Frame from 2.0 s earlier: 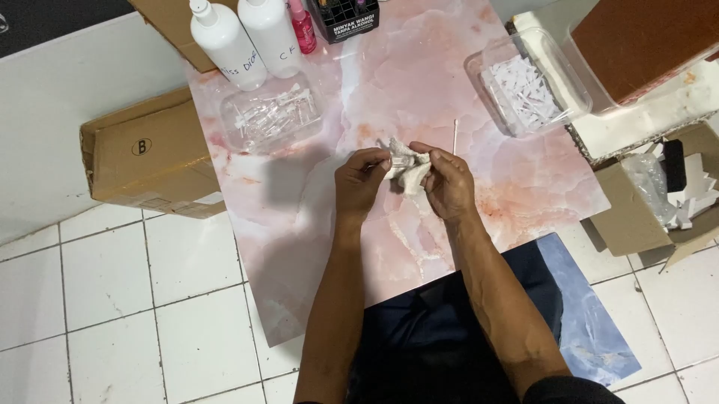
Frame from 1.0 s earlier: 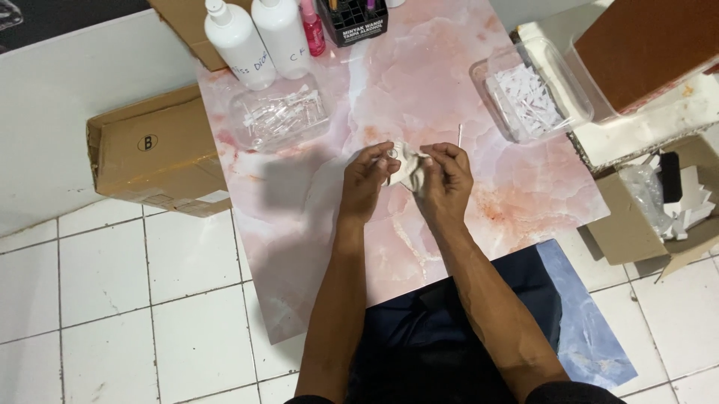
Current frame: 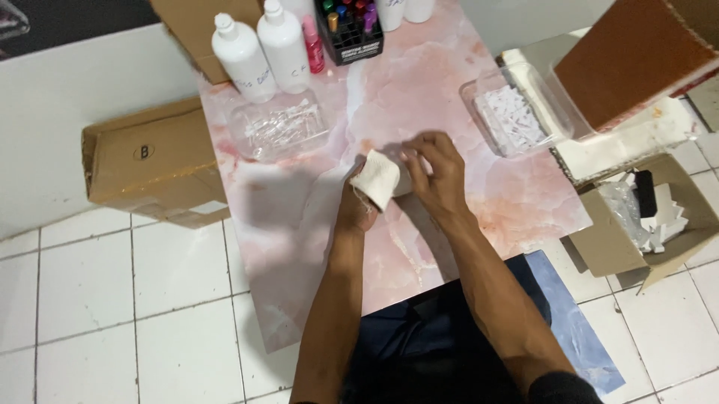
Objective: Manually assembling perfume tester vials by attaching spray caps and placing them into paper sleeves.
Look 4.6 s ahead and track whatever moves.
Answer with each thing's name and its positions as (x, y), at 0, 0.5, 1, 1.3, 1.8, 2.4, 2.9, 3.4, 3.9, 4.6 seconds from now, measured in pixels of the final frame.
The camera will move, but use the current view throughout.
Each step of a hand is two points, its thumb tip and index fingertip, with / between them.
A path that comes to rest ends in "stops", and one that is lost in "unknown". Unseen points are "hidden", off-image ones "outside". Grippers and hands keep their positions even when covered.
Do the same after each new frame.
white cloth: (377, 178) (392, 179) (389, 172) (382, 170) (388, 180) (384, 170) (413, 159) (388, 170) (394, 167) (394, 167)
small clear glass vial: hidden hidden hidden hidden hidden hidden (388, 168) (367, 155) (391, 172) (388, 173)
left hand: (366, 155)/(382, 152) (395, 180)/(392, 172) (401, 179)/(397, 171) (394, 183)/(395, 179) (389, 184)/(388, 178) (381, 176)/(387, 175) (378, 167)/(379, 161) (358, 159)/(358, 150) (388, 169)/(390, 156) (387, 190)/(378, 146)
right hand: (402, 153)/(403, 143) (410, 170)/(407, 164) (402, 167)/(405, 160) (402, 178)/(400, 162) (408, 180)/(395, 165) (395, 181)/(387, 173) (439, 151)/(427, 161) (391, 198)/(392, 167) (387, 179)/(387, 163) (386, 177)/(387, 164)

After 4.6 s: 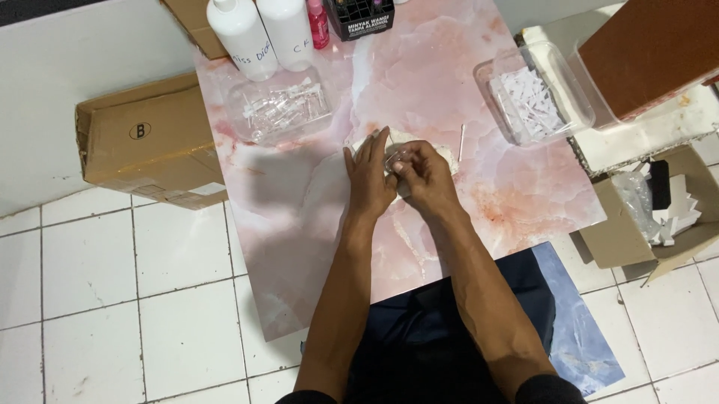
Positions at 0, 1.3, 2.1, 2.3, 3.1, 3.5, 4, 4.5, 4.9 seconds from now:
white cotton swab: (462, 143) (465, 142) (427, 163) (424, 163) (420, 167) (422, 174) (420, 173) (419, 175) (424, 171)
left hand: (393, 177)/(385, 129) (413, 167)/(392, 142) (405, 163)/(403, 146) (407, 165)/(407, 149) (402, 163)/(410, 147) (403, 168)/(409, 154) (403, 168)/(405, 154) stops
right hand: (393, 164)/(395, 150) (459, 157)/(474, 156) (447, 161)/(444, 161) (443, 161)/(441, 161) (430, 161)/(423, 161) stops

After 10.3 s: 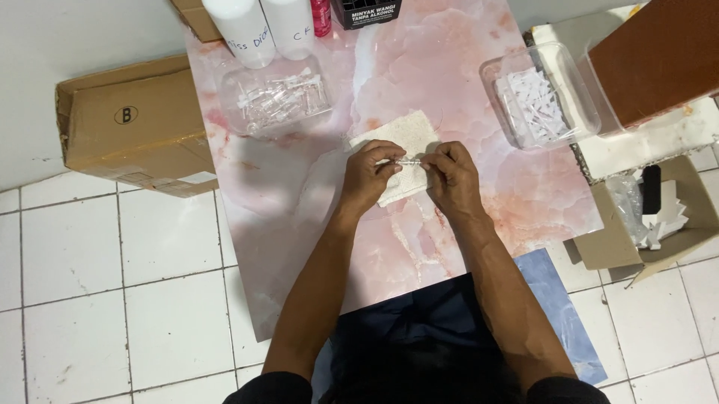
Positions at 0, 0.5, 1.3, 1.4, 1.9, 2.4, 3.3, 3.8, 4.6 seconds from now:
small clear glass vial: (406, 162) (405, 156) (405, 159) (405, 159) (397, 152) (397, 155) (398, 150) (403, 157) (414, 201)
white cotton swab: (417, 163) (417, 159) (417, 162) (418, 162) (412, 154) (411, 155) (412, 148) (417, 156) (427, 200)
left hand: (399, 166)/(404, 152) (398, 164)/(400, 149) (398, 166)/(400, 152) (399, 165)/(400, 151) (391, 159)/(390, 144) (390, 160)/(387, 148) (393, 158)/(390, 145) (400, 163)/(398, 151) (409, 211)/(410, 202)
right hand: (424, 159)/(421, 162) (421, 163)/(420, 161) (425, 161)/(423, 161) (423, 162)/(421, 161) (420, 152)/(413, 150) (419, 153)/(411, 151) (414, 145)/(411, 146) (422, 154)/(418, 155) (432, 197)/(428, 198)

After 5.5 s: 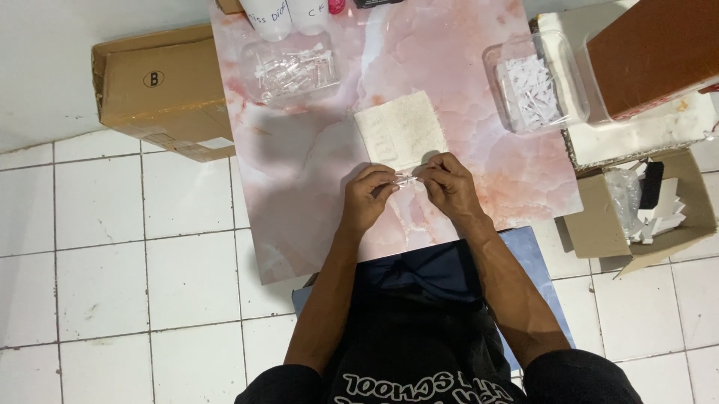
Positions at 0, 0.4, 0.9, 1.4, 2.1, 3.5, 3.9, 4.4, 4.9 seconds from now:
white cotton swab: (413, 178) (413, 177) (412, 174) (414, 173) (422, 164) (415, 168) (410, 172) (408, 167) (404, 168)
left hand: (398, 185)/(397, 175) (399, 184)/(398, 173) (396, 182)/(398, 170) (395, 179)/(397, 171) (390, 178)/(388, 166) stops
right hand: (423, 172)/(419, 177) (423, 171)/(418, 176) (418, 169)/(414, 172) (420, 168)/(416, 172) (439, 163)/(440, 157) (423, 167)/(422, 163) (416, 175)/(413, 168) (420, 162)/(421, 149) (418, 167)/(421, 161)

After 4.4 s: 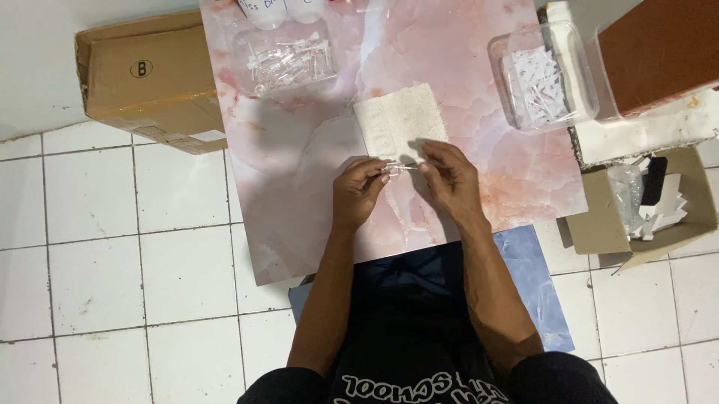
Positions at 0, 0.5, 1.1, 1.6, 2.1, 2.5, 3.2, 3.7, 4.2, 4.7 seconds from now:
left hand: (388, 176)/(385, 161) (390, 177)/(388, 162) (388, 177)/(388, 164) (387, 173)/(384, 164) (389, 179)/(395, 169) (389, 180)/(383, 153) (380, 174)/(388, 167) (382, 171)/(391, 169) (386, 171)/(394, 173) (382, 175)/(391, 167)
right hand: (420, 162)/(421, 148) (418, 166)/(421, 161) (419, 173)/(410, 172) (405, 177)/(400, 179) (411, 179)/(406, 180) (406, 179)/(403, 181) (412, 179)/(409, 177) (406, 173)/(399, 172) (416, 175)/(408, 177) (414, 174)/(408, 176)

